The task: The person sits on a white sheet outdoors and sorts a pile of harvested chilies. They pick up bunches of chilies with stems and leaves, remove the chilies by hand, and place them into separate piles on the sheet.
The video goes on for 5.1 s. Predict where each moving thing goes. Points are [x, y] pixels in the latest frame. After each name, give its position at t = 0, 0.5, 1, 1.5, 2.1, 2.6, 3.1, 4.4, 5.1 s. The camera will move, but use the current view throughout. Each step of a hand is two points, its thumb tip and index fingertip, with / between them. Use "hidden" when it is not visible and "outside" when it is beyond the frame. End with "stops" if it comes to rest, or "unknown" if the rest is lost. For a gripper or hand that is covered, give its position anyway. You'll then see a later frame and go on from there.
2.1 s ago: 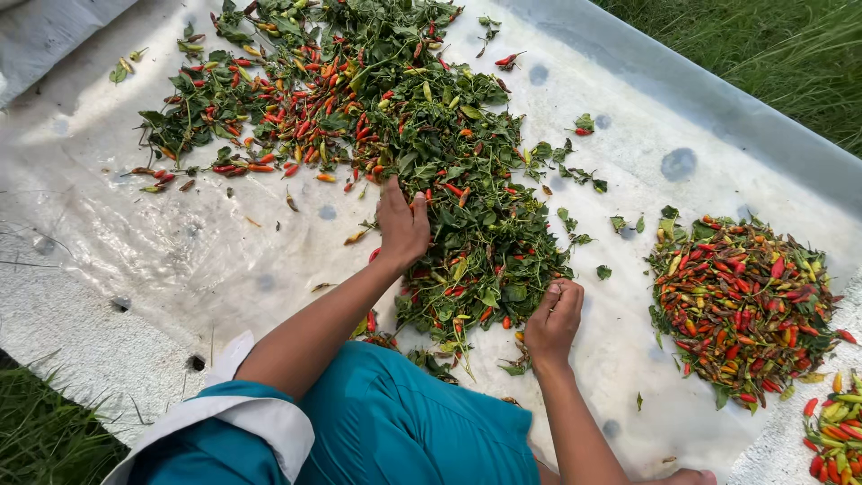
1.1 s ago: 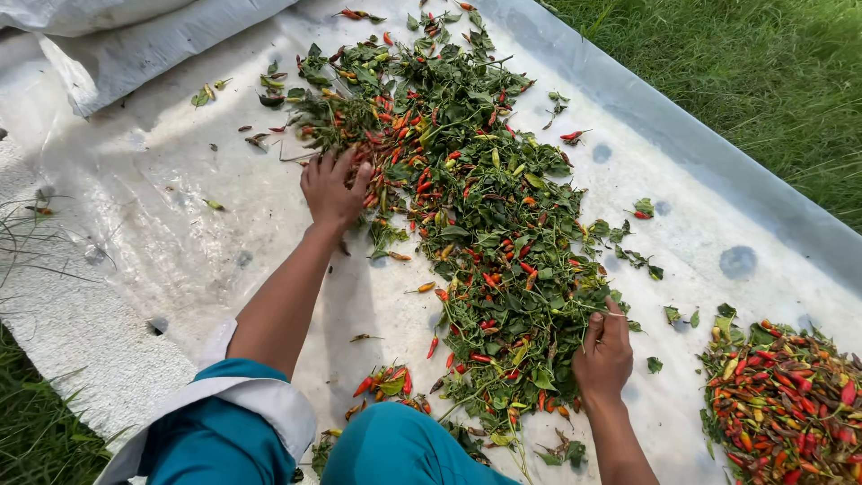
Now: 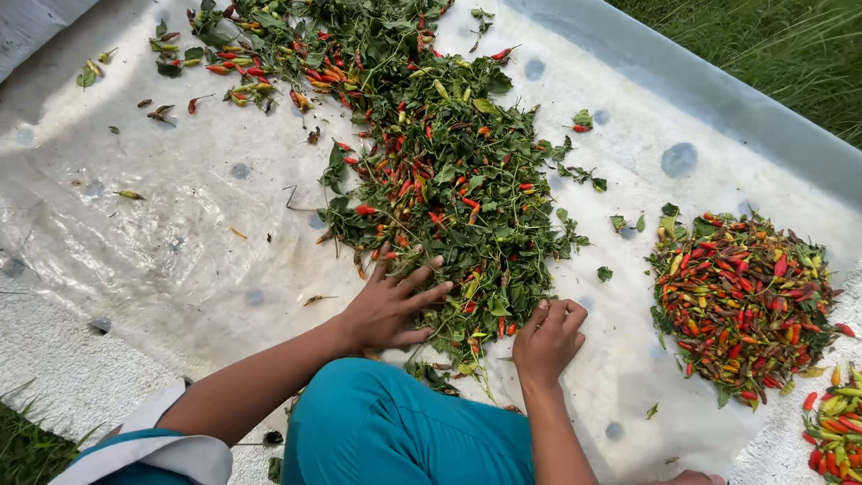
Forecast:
pile of leafy chili stems: [424, 162] [426, 145] [450, 152] [453, 165] stops
handful of red chilies: hidden hidden [612, 338] [610, 331] [494, 271] [535, 294] [516, 280] [520, 278] [510, 276]
small orange chili: hidden hidden hidden hidden hidden hidden hidden [588, 349] [628, 420]
left hand: [435, 330]/[455, 285] [482, 277]/[502, 228] [549, 293]/[538, 261] [607, 304]/[597, 283] [486, 223]/[496, 240] [537, 257]/[539, 262] [503, 240]/[518, 261] [522, 240]/[525, 257] [515, 237]/[517, 250]
right hand: [544, 306]/[545, 312] [576, 225]/[573, 227] [611, 313]/[603, 314] [626, 311]/[595, 303] [549, 328]/[557, 320] [591, 303]/[581, 293] [595, 295]/[584, 298] [597, 305]/[602, 311] [626, 406]/[628, 402]

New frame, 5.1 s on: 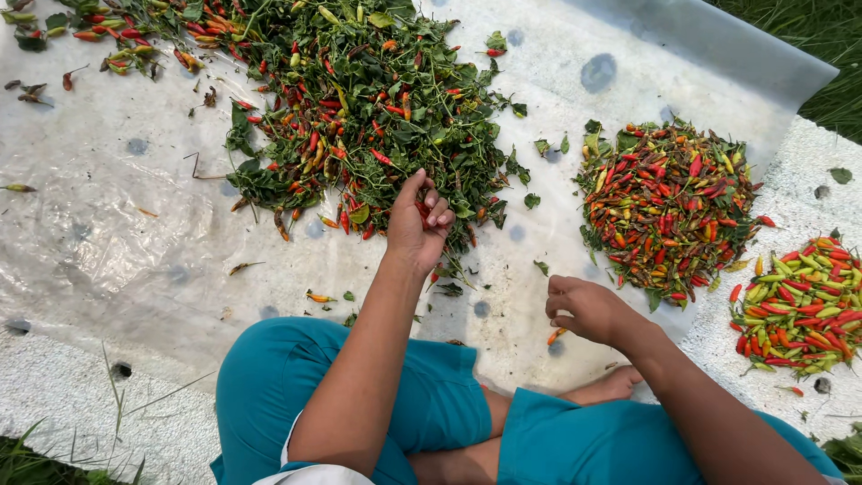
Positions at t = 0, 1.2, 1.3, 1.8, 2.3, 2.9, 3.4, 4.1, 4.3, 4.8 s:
handful of red chilies: [426, 212] [463, 225] [466, 227] [445, 212] [448, 214] [452, 218] [473, 219] [474, 231] [476, 233] [479, 222]
small orange chili: [555, 335] [513, 223] [494, 238] hidden hidden hidden hidden hidden hidden hidden
left hand: [425, 171]/[429, 184] [460, 184]/[475, 192] [469, 187]/[483, 198] [442, 166]/[453, 190] [436, 160]/[434, 182] [453, 180]/[462, 184] [468, 190]/[487, 203] [475, 188]/[492, 210] [477, 187]/[502, 206] [468, 190]/[491, 206]
right hand: [558, 324]/[559, 319] [520, 238]/[512, 235] [506, 242]/[499, 233] [480, 214]/[477, 206] [449, 273]/[442, 267] [490, 235]/[487, 226] [478, 214]/[480, 216] [500, 212]/[498, 210] [486, 226]/[488, 225] [497, 216]/[497, 216]

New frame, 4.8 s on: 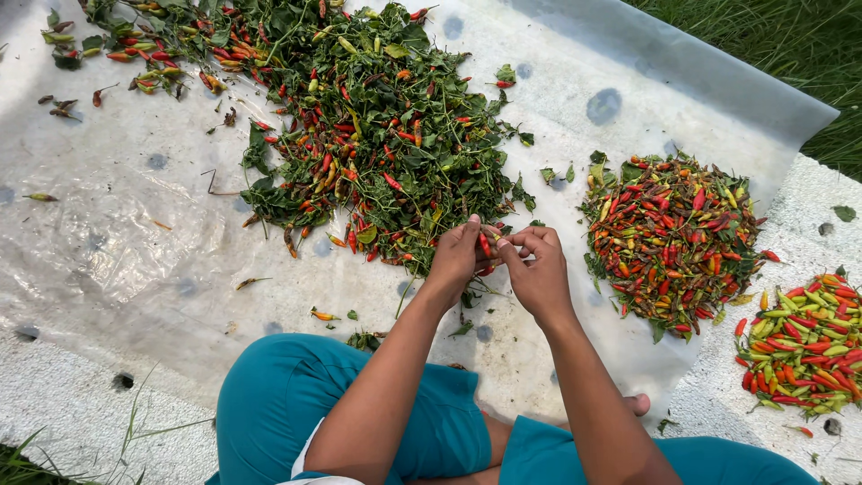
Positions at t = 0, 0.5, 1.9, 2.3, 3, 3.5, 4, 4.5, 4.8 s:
handful of red chilies: [485, 247] hidden hidden hidden [491, 258] [459, 239] [467, 242] [458, 231] [453, 226]
small red chili: hidden [494, 281] [476, 259] [486, 267] [503, 282] [503, 282] [519, 270] hidden hidden
left hand: [475, 215]/[497, 231] [470, 215]/[479, 238] [448, 215]/[461, 236] [445, 216]/[459, 236] [490, 227]/[501, 246] [463, 208]/[469, 226] [466, 210]/[482, 226] [452, 201]/[465, 212] [448, 196]/[458, 208]
right hand: [503, 241]/[502, 241] [518, 266]/[512, 257] [484, 264]/[484, 244] [469, 257]/[475, 244] [701, 228]/[704, 203] [526, 263]/[528, 259] [520, 260]/[506, 260] [492, 182]/[489, 185] [432, 130]/[420, 132]

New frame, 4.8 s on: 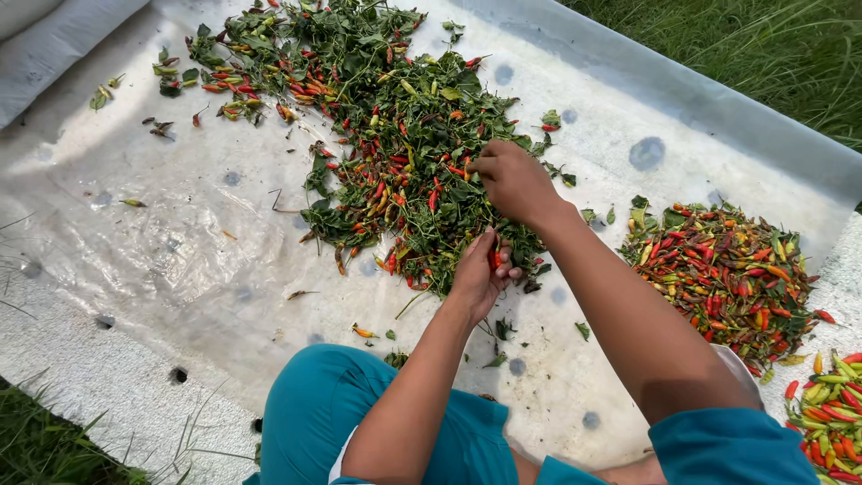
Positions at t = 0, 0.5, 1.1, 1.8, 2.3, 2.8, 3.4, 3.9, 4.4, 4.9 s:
handful of red chilies: [494, 257] [494, 255] [501, 257] [507, 263] [469, 244] [501, 270] [534, 296] [492, 273] [395, 233] [418, 231]
yellow-orange chili: hidden hidden [540, 284] [538, 293] [535, 288] [536, 291] [783, 311] hidden hidden hidden
left hand: [491, 228]/[501, 241] [488, 226]/[498, 239] [535, 249]/[530, 260] [543, 256]/[532, 276] [489, 219]/[482, 232] [511, 236]/[506, 262] [538, 262]/[543, 279] [480, 229]/[489, 260] [359, 215]/[383, 221] [388, 212]/[410, 218]
right hand: [483, 168]/[470, 168] [509, 196]/[512, 174] [533, 266]/[527, 272] [525, 276]/[523, 277] [539, 273]/[535, 273] [538, 270]/[532, 263] [799, 283]/[793, 277] [664, 258]/[661, 247] [442, 205]/[428, 201] [472, 162]/[485, 139]

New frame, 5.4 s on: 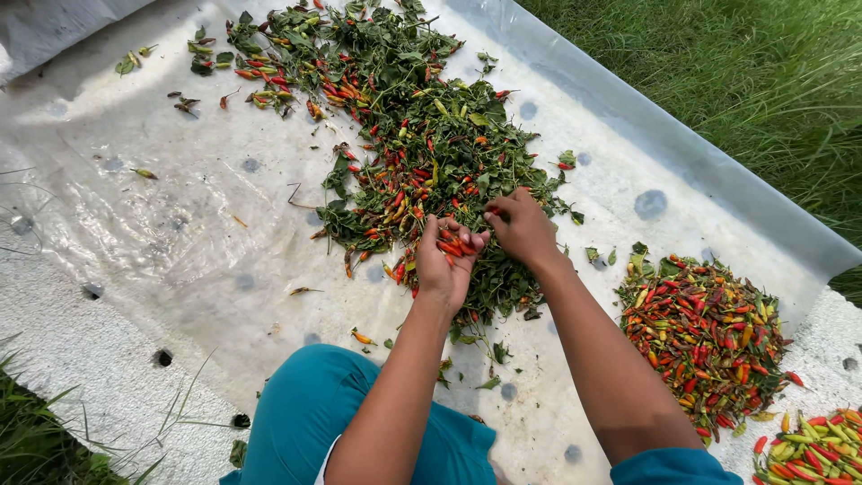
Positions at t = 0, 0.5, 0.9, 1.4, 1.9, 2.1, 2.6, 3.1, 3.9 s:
handful of red chilies: [454, 245] [483, 261] [509, 281] [553, 309] [533, 314] [546, 319] [764, 330] hidden hidden
left hand: [431, 216]/[453, 228] [484, 241]/[494, 240] [514, 253]/[538, 256] [564, 293]/[579, 277] [510, 254]/[525, 258] [533, 289]/[525, 275] [537, 325]/[524, 329] [523, 321]/[513, 323] [563, 301]/[563, 322]
right hand: [488, 215]/[488, 209] [529, 293]/[527, 300] [562, 275]/[556, 263] [568, 289]/[549, 284] [538, 303]/[532, 298] [550, 304]/[542, 301] [754, 324]/[761, 308] [611, 283]/[606, 280] [569, 317]/[572, 311]

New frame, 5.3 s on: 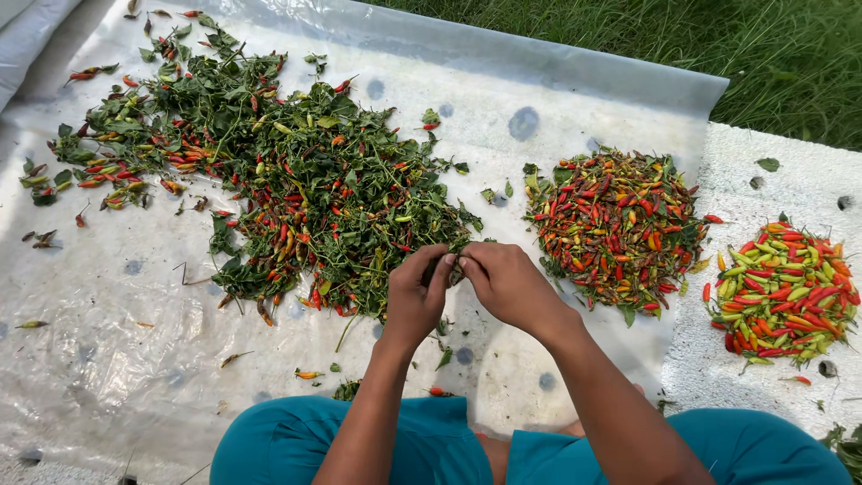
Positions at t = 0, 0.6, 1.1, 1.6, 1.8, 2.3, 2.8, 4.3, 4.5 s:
left hand: [444, 253]/[451, 251] [448, 263]/[456, 265] [418, 251]/[425, 249] [429, 250]/[436, 245] [425, 250]/[434, 253] [449, 261]/[452, 261] [452, 263]/[454, 262] [436, 245]/[439, 261] [438, 250]/[444, 262]
right hand: [464, 256]/[464, 271] [464, 270]/[470, 289] [462, 284]/[452, 281] [453, 262]/[449, 275] [447, 270]/[452, 283] [449, 280]/[452, 281] [452, 281]/[451, 283] [459, 258]/[454, 258] [468, 260]/[459, 264]

